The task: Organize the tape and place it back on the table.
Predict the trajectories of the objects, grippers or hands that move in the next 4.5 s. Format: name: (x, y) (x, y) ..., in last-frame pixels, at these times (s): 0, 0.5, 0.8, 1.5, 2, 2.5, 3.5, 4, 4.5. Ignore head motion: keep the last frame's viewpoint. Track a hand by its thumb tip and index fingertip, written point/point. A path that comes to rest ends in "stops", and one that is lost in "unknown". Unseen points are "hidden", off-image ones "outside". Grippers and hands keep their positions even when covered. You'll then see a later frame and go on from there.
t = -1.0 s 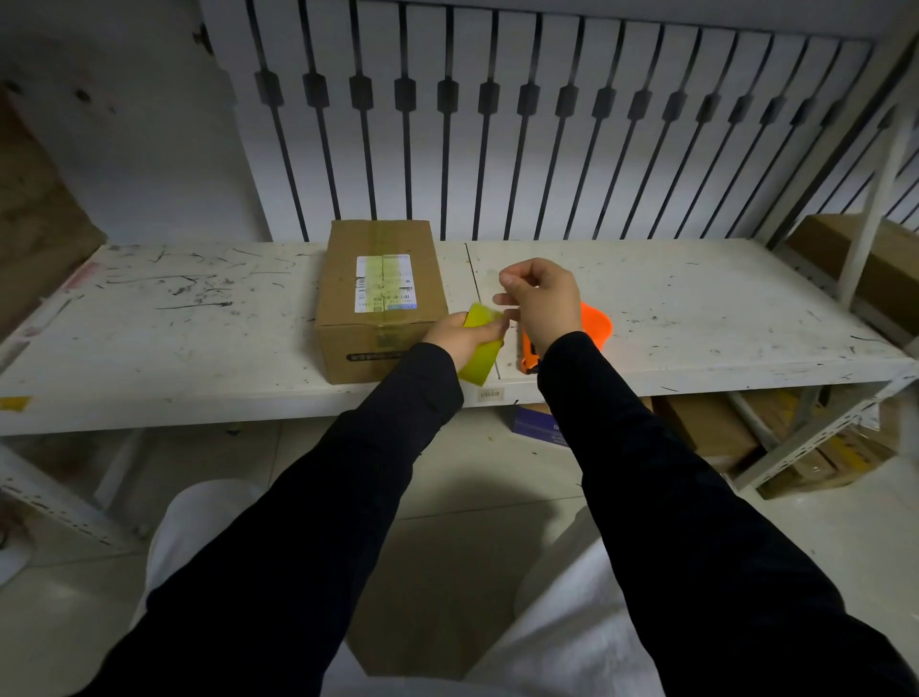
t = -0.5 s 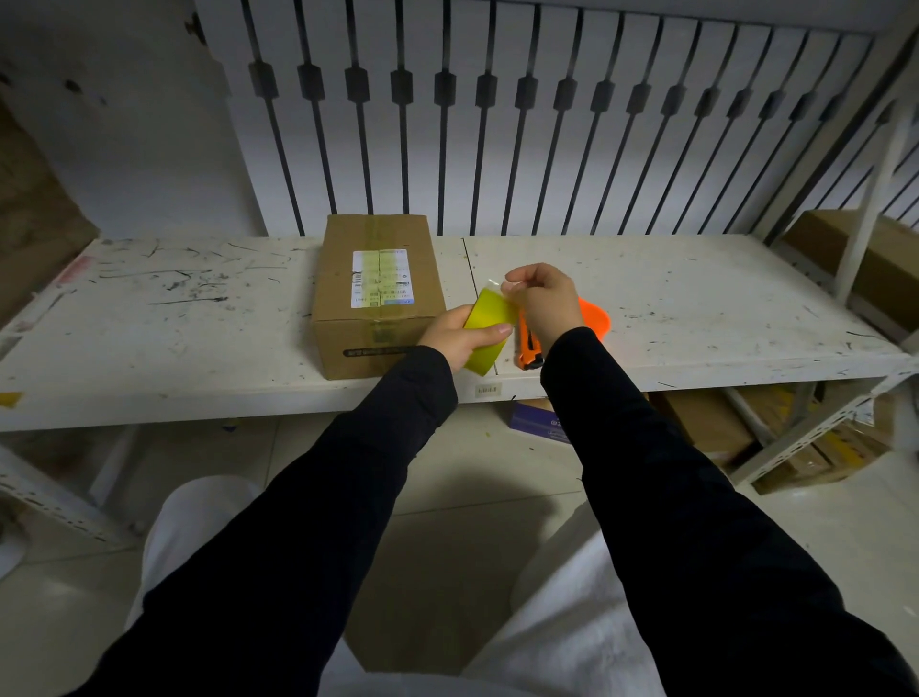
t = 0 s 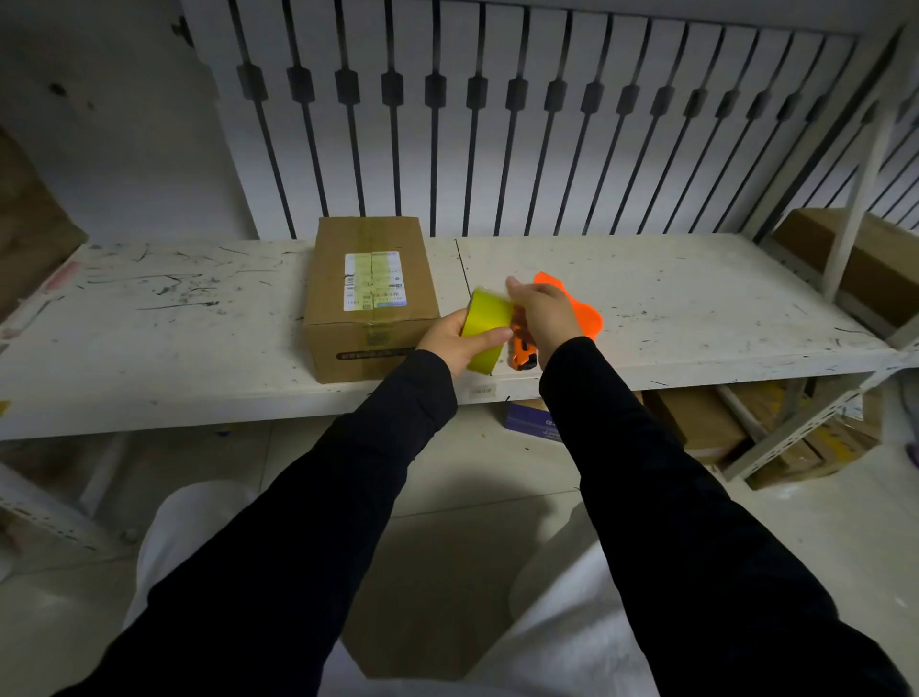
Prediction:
yellow tape roll: (487, 329) (514, 299) (553, 288) (621, 284) (634, 311) (612, 322) (599, 320) stops
orange and blue tape dispenser: (576, 312) (576, 312) (576, 312) (576, 312) (568, 302) (562, 301) (550, 307) stops
orange utility knife: (521, 348) (521, 348) (521, 348) (521, 348) (521, 348) (521, 348) (496, 320) (492, 324) (487, 330)
left hand: (505, 331)/(500, 322) (514, 305)/(517, 302) (528, 286)/(536, 285) (578, 288)/(583, 273) (598, 328)/(592, 323) (583, 326)/(581, 335) (505, 348)/(508, 333) (502, 318)/(501, 288) (366, 314)/(321, 285)
right hand: (504, 281)/(502, 296) (526, 298)/(531, 273) (552, 307)/(587, 295) (598, 290)/(626, 290) (610, 311)/(653, 320) (598, 329)/(647, 331) (543, 330)/(539, 334) (518, 292)/(513, 294) (412, 293)/(426, 289)

